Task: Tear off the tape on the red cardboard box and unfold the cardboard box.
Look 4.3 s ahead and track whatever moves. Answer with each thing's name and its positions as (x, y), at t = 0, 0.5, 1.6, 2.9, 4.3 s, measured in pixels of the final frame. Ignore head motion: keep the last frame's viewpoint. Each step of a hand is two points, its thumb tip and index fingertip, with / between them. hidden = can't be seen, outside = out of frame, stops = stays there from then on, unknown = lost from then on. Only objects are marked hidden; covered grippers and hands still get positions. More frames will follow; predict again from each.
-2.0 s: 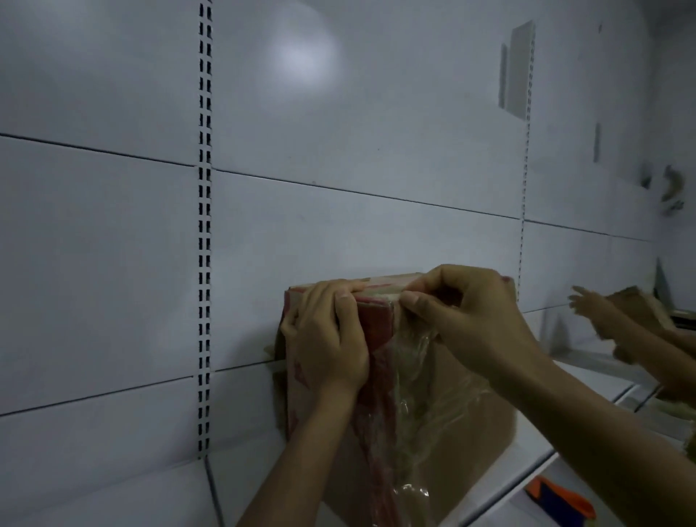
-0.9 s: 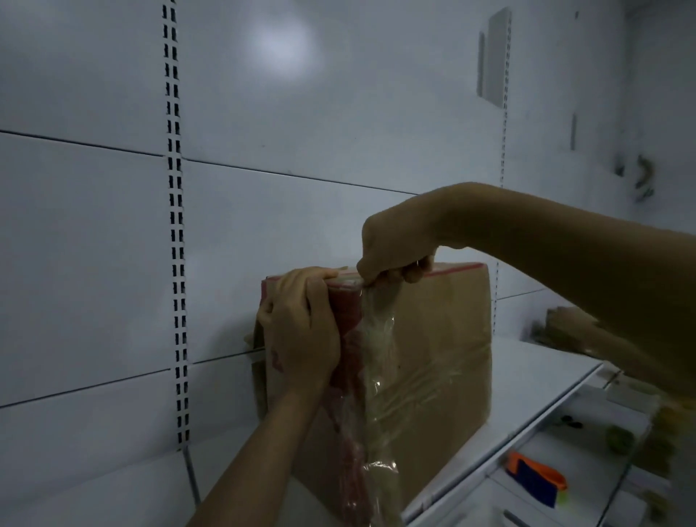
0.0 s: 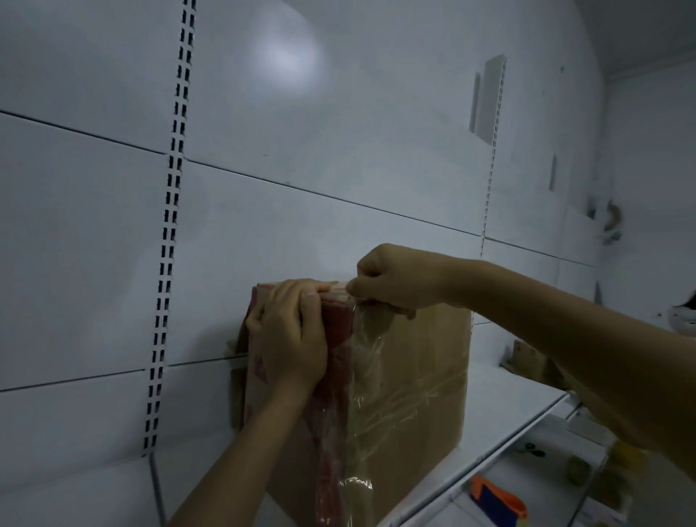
red and brown cardboard box: (359, 397) (361, 393) (356, 386) (336, 396) (342, 396)
clear packing tape strip: (359, 407) (354, 403) (350, 420) (340, 422) (340, 422)
right hand: (343, 280)/(375, 295) (346, 275)/(377, 286) (356, 388)/(347, 352) (329, 319)/(322, 288) (322, 293)/(338, 300)

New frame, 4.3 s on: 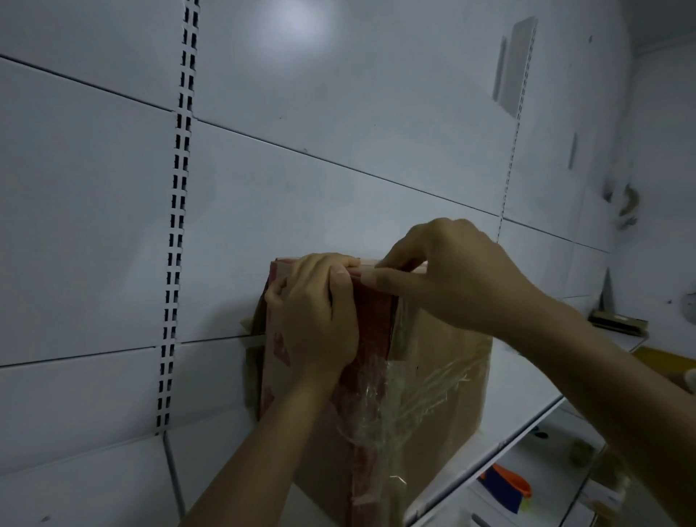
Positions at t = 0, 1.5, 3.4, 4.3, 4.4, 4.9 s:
red and brown cardboard box: (375, 380) (385, 387) (411, 382) (400, 382) (403, 379) (408, 383)
clear packing tape strip: (378, 418) (378, 418) (378, 418) (382, 405) (389, 414) (402, 447)
left hand: (333, 264)/(361, 270) (341, 263)/(364, 270) (338, 258)/(373, 262) (325, 259)/(360, 262) (328, 259)/(360, 263) (388, 272)/(364, 267)
right hand: (356, 267)/(370, 276) (443, 252)/(438, 259) (398, 257)/(367, 232) (424, 293)/(437, 306) (463, 390)/(484, 406) (504, 350)/(462, 413)

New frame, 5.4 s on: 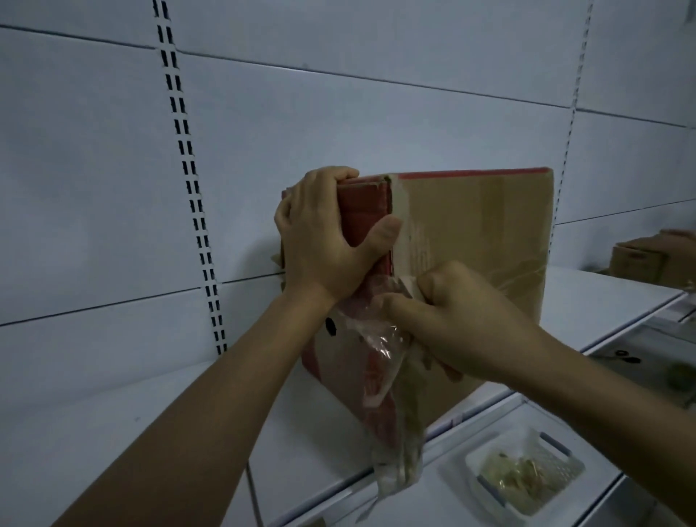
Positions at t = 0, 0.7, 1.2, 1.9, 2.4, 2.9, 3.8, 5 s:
red and brown cardboard box: (415, 288) (425, 270) (425, 277) (436, 266) (440, 268) (441, 276) (417, 278) (425, 279)
clear packing tape strip: (389, 353) (407, 412) (423, 392) (433, 394) (457, 409) stops
left hand: (395, 205)/(357, 178) (389, 199)/(346, 186) (386, 201)/(352, 176) (389, 203)/(349, 184) (357, 209)/(325, 176) (291, 276)/(297, 254) (297, 295)/(301, 281) (353, 323)/(354, 301)
right hand: (373, 290)/(417, 328) (405, 379)/(429, 445) (567, 288)/(463, 339) (424, 370)/(439, 413) (561, 389)/(487, 410) (313, 161)/(328, 118) (334, 184)/(322, 175) (334, 186)/(328, 176)

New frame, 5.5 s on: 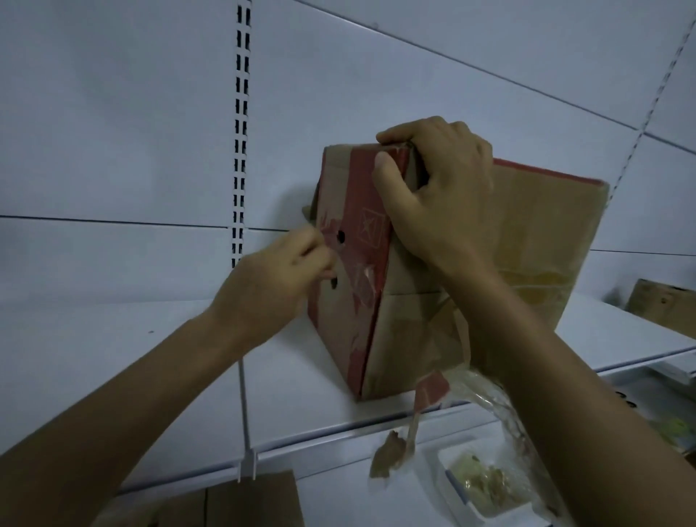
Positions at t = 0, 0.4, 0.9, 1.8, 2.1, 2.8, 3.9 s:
red and brown cardboard box: (451, 266) (452, 270) (455, 266) (462, 262) (462, 262) (485, 268) (444, 265)
clear packing tape strip: (462, 386) (462, 386) (462, 386) (478, 379) (478, 384) (466, 363) (569, 357)
left hand: (334, 262)/(323, 264) (377, 271)/(363, 290) (363, 267)/(356, 284) (437, 278)/(416, 279) (490, 267)/(473, 286) (545, 209)/(518, 184) (542, 201)/(520, 161)
right hand: (384, 143)/(380, 133) (384, 144)/(384, 135) (381, 149)/(374, 145) (461, 102)/(450, 73) (617, 249)/(594, 271) (496, 300)/(492, 324) (615, 357)/(617, 344)

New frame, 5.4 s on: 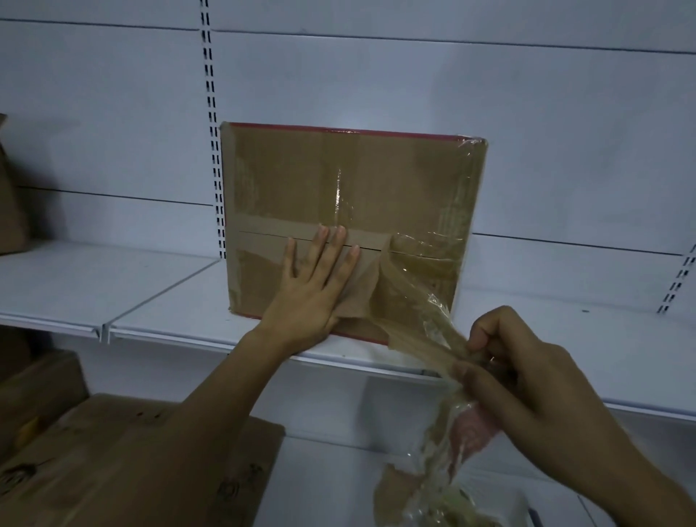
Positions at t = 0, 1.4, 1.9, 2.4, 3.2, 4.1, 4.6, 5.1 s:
red and brown cardboard box: (350, 234) (347, 229) (340, 232) (334, 235) (325, 242) (330, 246) (323, 244) (311, 222)
clear packing tape strip: (448, 375) (320, 340) (275, 319) (296, 371) (314, 353) stops
left hand: (340, 298)/(348, 237) (311, 257)/(316, 280) unknown
right hand: (461, 369)/(473, 361) (280, 312)/(288, 307) (227, 366)/(257, 344) (361, 265)/(344, 290) (358, 242)/(348, 243) (484, 208)/(457, 234) (456, 95)/(456, 172) (451, 106)/(459, 169)

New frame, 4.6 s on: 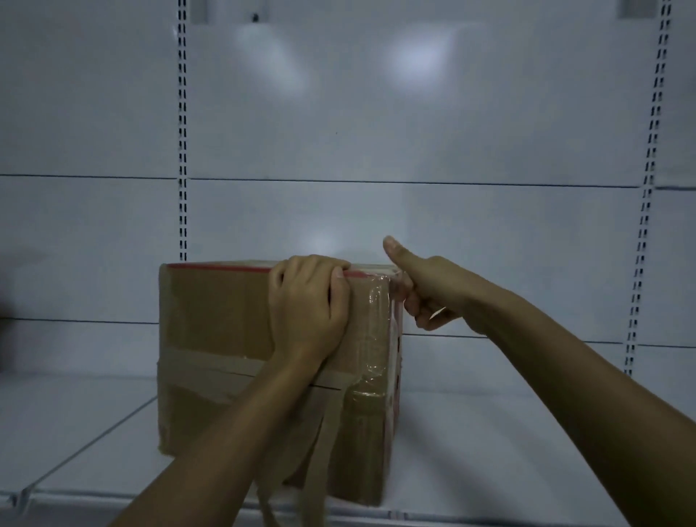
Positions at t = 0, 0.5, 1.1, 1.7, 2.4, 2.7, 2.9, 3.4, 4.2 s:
red and brown cardboard box: (278, 369) (255, 363) (237, 368) (251, 347) (240, 343) (247, 343) (256, 357) (254, 351) (249, 350)
left hand: (334, 266)/(343, 270) (293, 292)/(308, 277) (270, 322)/(271, 297) (353, 306)/(361, 290) (374, 308)/(371, 298) (362, 356)/(365, 335) (373, 400)/(361, 394) (393, 282)/(363, 253) (376, 295)/(343, 271)
right hand: (381, 243)/(392, 302) (366, 268)/(383, 313) (327, 278)/(292, 294) (374, 324)/(398, 306) (429, 251)/(442, 278) (415, 341)/(436, 373) (409, 399)/(439, 424) (401, 426)/(416, 452) (363, 398)/(392, 426)

